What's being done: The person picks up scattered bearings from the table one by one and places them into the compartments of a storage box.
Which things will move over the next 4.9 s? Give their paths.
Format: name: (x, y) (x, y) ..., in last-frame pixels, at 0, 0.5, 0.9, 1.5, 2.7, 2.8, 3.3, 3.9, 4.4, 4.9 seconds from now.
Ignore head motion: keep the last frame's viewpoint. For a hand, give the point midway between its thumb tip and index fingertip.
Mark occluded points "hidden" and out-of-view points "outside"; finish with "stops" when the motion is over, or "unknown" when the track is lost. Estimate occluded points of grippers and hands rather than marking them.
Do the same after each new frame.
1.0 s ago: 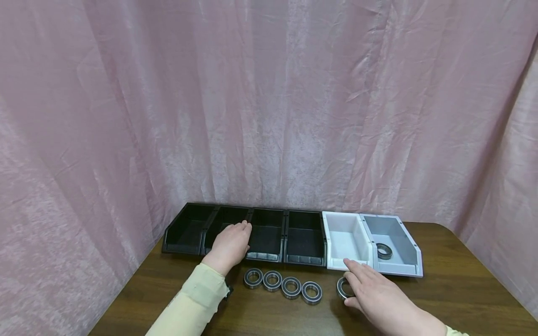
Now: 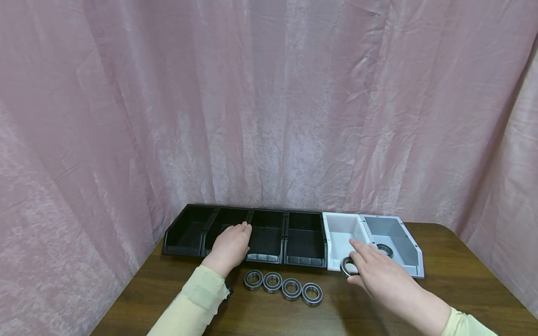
metal ball bearing: (350, 267) (350, 258) (349, 250) (348, 243) (344, 235) (344, 235) (343, 238) (341, 241) (339, 243) (340, 246)
right hand: (347, 268) (347, 260) (346, 251) (345, 243) (342, 236) (342, 236) (340, 237) (338, 241) (337, 243) (337, 246)

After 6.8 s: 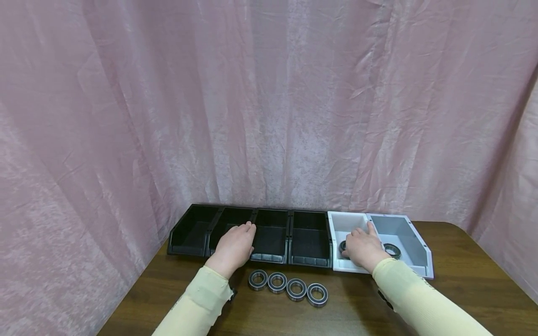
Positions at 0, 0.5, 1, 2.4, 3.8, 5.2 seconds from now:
right hand: (344, 250) (344, 252) (343, 250) (341, 239) (339, 251) (327, 268)

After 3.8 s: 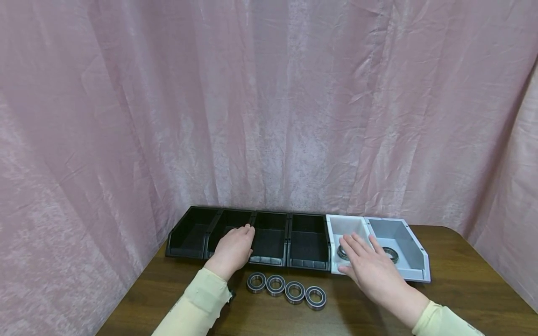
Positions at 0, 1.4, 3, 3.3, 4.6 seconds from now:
right hand: (337, 254) (325, 271) (310, 300) (310, 303) (308, 298)

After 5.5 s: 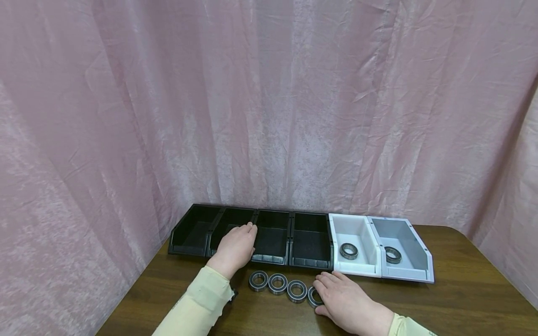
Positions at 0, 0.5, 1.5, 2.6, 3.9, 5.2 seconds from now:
metal ball bearing: (318, 296) (318, 297) (320, 297) (320, 272) (318, 248) (312, 239)
right hand: (312, 296) (312, 297) (313, 297) (316, 272) (314, 248) (308, 239)

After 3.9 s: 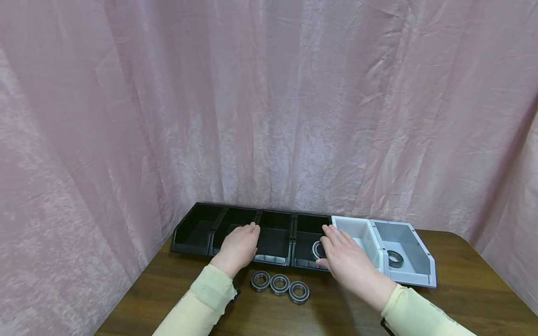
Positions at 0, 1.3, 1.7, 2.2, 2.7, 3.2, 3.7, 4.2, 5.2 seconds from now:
metal ball bearing: (321, 249) (315, 240) (314, 240) (314, 241) (313, 243) (312, 245) stops
right hand: (317, 250) (311, 240) (311, 240) (310, 241) (309, 243) (309, 245) (309, 247) (309, 250) (309, 255)

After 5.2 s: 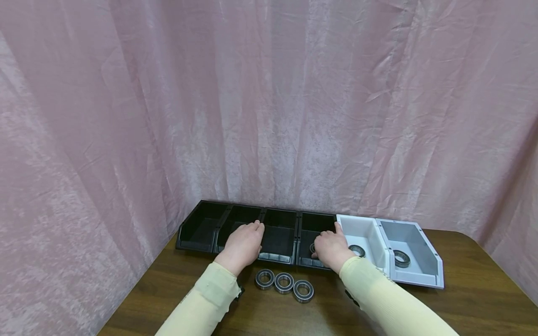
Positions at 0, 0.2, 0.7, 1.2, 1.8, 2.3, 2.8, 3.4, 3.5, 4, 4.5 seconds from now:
right hand: (314, 254) (314, 255) (314, 256) (313, 253) (314, 251) (312, 241) (318, 240) (329, 246) (331, 246) (334, 247) (343, 250)

